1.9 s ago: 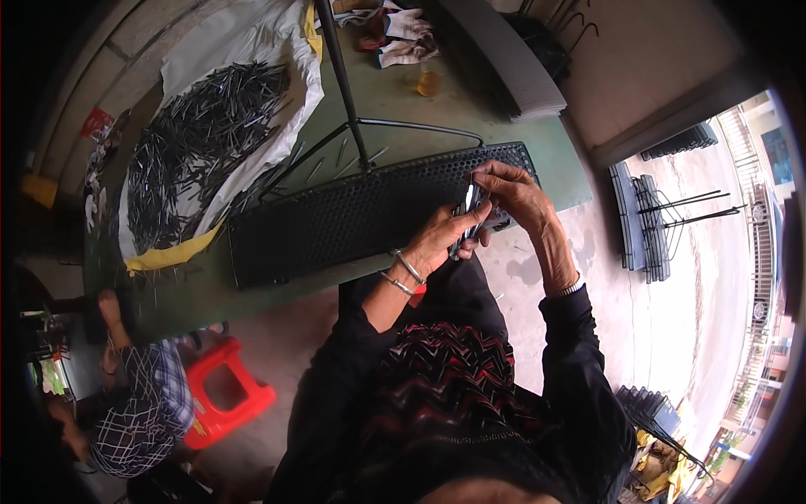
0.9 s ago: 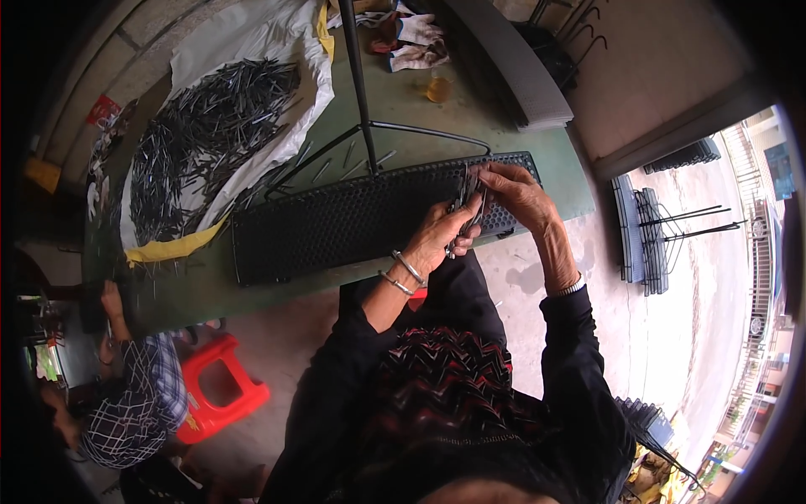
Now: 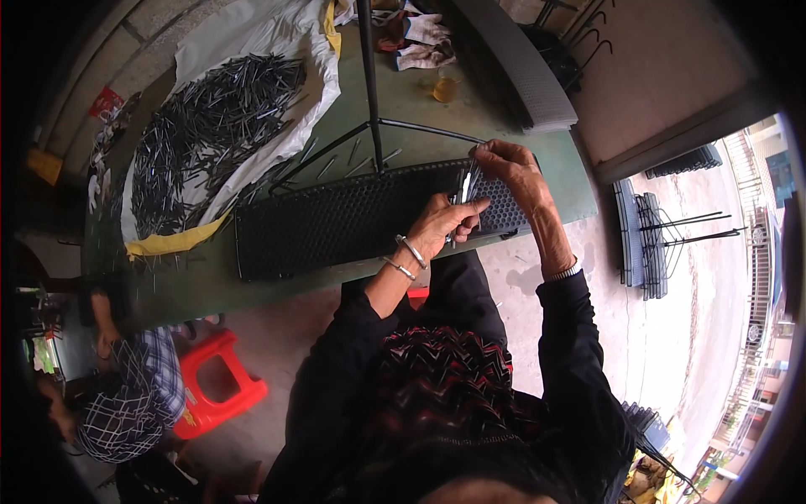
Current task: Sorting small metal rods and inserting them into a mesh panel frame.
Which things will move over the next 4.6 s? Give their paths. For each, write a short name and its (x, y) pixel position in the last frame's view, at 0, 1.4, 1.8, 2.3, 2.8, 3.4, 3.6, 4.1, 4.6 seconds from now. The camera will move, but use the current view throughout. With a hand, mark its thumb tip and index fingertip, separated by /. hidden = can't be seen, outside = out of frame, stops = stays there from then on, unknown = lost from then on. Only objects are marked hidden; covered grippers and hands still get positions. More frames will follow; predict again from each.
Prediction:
bundle of small metal rods: (461, 195) (443, 215) (422, 219) (436, 215) (465, 216) (469, 217) (467, 215) (475, 220) (476, 217)
left hand: (489, 202)/(473, 215) (452, 189)/(457, 200) (427, 193)/(434, 205) (440, 190)/(448, 198) (475, 197)/(481, 204) (480, 196)/(486, 204) (481, 195)/(486, 203) (491, 196)/(496, 200) (494, 206)/(498, 206)
right hand: (477, 154)/(475, 160) (497, 208)/(493, 202) (476, 214)/(469, 197) (479, 252)/(470, 229) (527, 158)/(533, 152) (515, 161)/(517, 157) (515, 161)/(519, 162) (529, 187)/(522, 193) (530, 157)/(532, 156)

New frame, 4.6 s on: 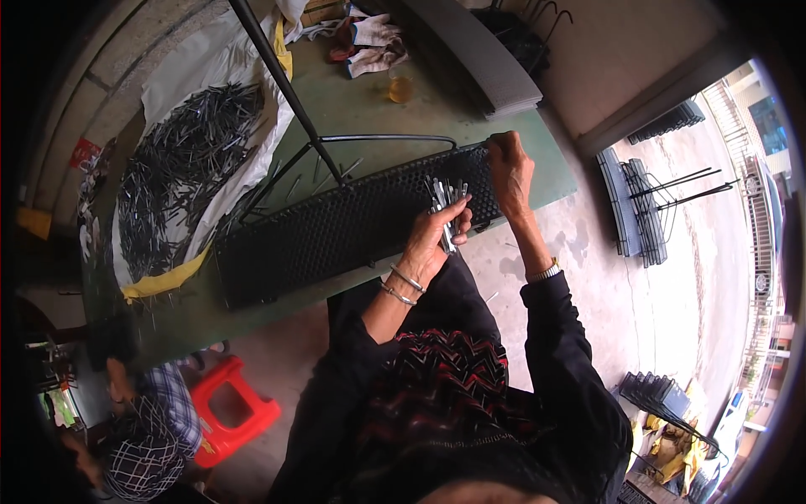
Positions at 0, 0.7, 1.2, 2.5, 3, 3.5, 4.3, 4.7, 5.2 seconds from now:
right hand: (496, 145)/(498, 143) (482, 154)/(481, 150) (475, 189)/(475, 195) (505, 135)/(501, 135) (494, 148)/(493, 141) (485, 170)/(483, 164) (497, 145)/(496, 144) (484, 196)/(482, 200) (524, 137)/(524, 138)

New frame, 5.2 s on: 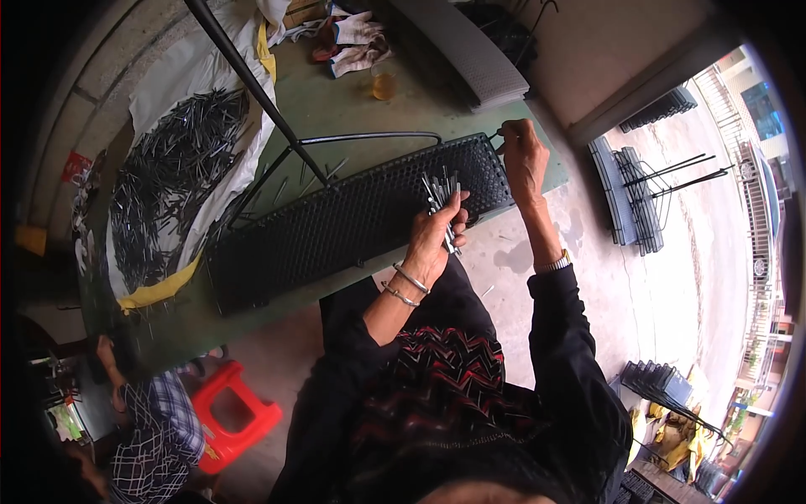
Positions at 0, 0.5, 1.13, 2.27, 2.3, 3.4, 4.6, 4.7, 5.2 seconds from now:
bundle of small metal rods: (445, 212) (444, 215) (444, 217) (445, 221) (445, 221) (445, 221) (454, 232) stops
left hand: (460, 195)/(466, 199) (460, 199)/(465, 202) (463, 204)/(464, 210) (464, 203)/(468, 211) (464, 204)/(468, 211) (466, 205)/(468, 210) (467, 214)/(476, 218) stops
right hand: (509, 128)/(509, 129) (489, 131)/(491, 131) (491, 164)/(490, 168) (488, 182)/(487, 183) (493, 176)/(493, 178) (471, 194)/(472, 195) (494, 144)/(494, 140) (493, 146)/(493, 139) (471, 204)/(473, 208)

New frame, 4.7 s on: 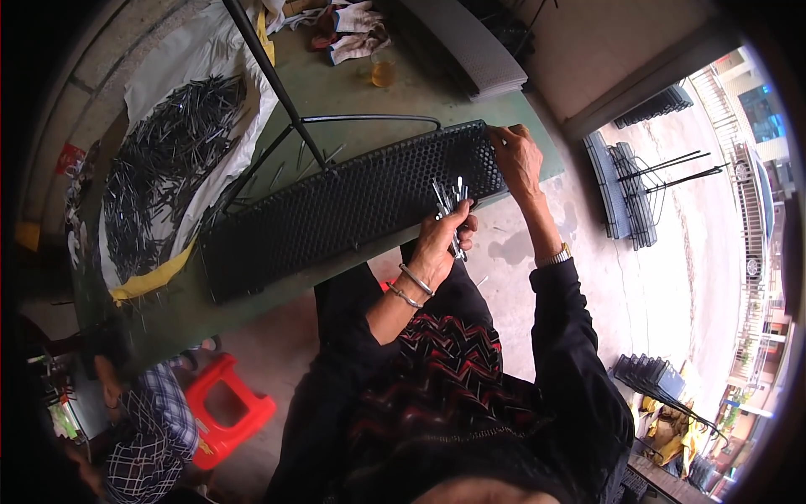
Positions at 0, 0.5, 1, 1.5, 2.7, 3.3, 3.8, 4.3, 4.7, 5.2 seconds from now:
small metal rod: hidden hidden hidden hidden hidden hidden hidden hidden (476, 205) (500, 143)
right hand: (491, 135)/(491, 128) (470, 190)/(472, 195) (489, 164)/(486, 167) (499, 125)/(498, 124) (473, 154)/(476, 154) (513, 134)/(518, 138) (491, 133)/(496, 134) (478, 192)/(478, 197) (482, 194)/(484, 198) (513, 137)/(515, 137)

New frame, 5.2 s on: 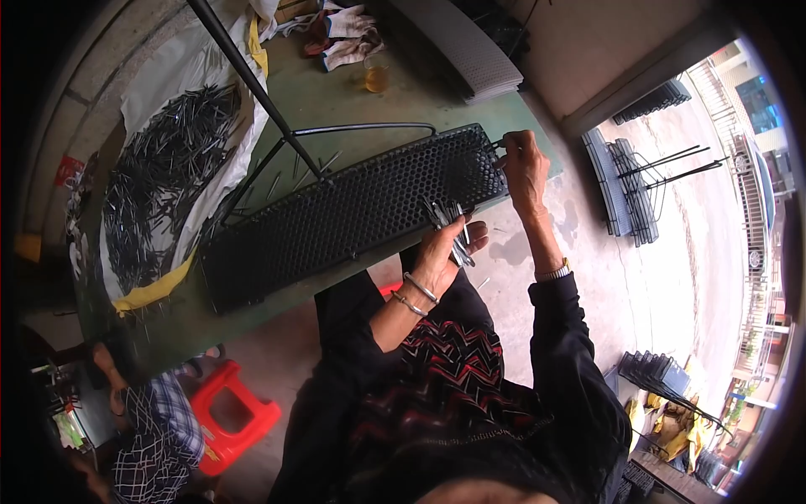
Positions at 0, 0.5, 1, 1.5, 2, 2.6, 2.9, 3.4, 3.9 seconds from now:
right hand: (509, 138)/(511, 139) (492, 141)/(492, 138) (493, 140)/(495, 137) (468, 202)/(468, 203) (485, 177)/(483, 179) (481, 132)/(484, 132) (481, 135)/(484, 125) (472, 199)/(473, 203) (479, 197)/(476, 200)

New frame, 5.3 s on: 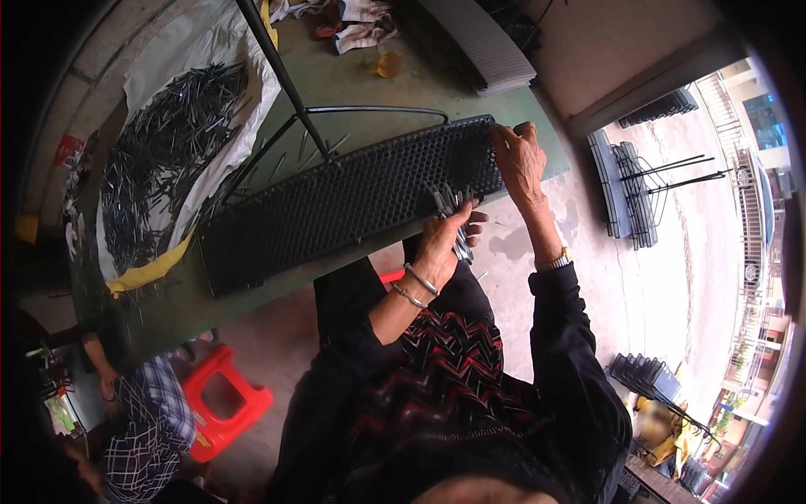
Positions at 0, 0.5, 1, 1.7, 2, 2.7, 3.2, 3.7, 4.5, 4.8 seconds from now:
small metal rod: hidden hidden (481, 208) (513, 147) (505, 143) hidden hidden hidden hidden hidden
small metal rod: hidden hidden hidden hidden hidden hidden hidden hidden (506, 163) (498, 140)
right hand: (494, 133)/(498, 129) (481, 197)/(480, 198) (489, 190)/(487, 195) (530, 142)/(533, 140) (521, 136)/(524, 135) (507, 140)/(509, 139) (511, 146)/(512, 139) (485, 193)/(483, 197) (524, 157)/(523, 158) (513, 137)/(517, 136)

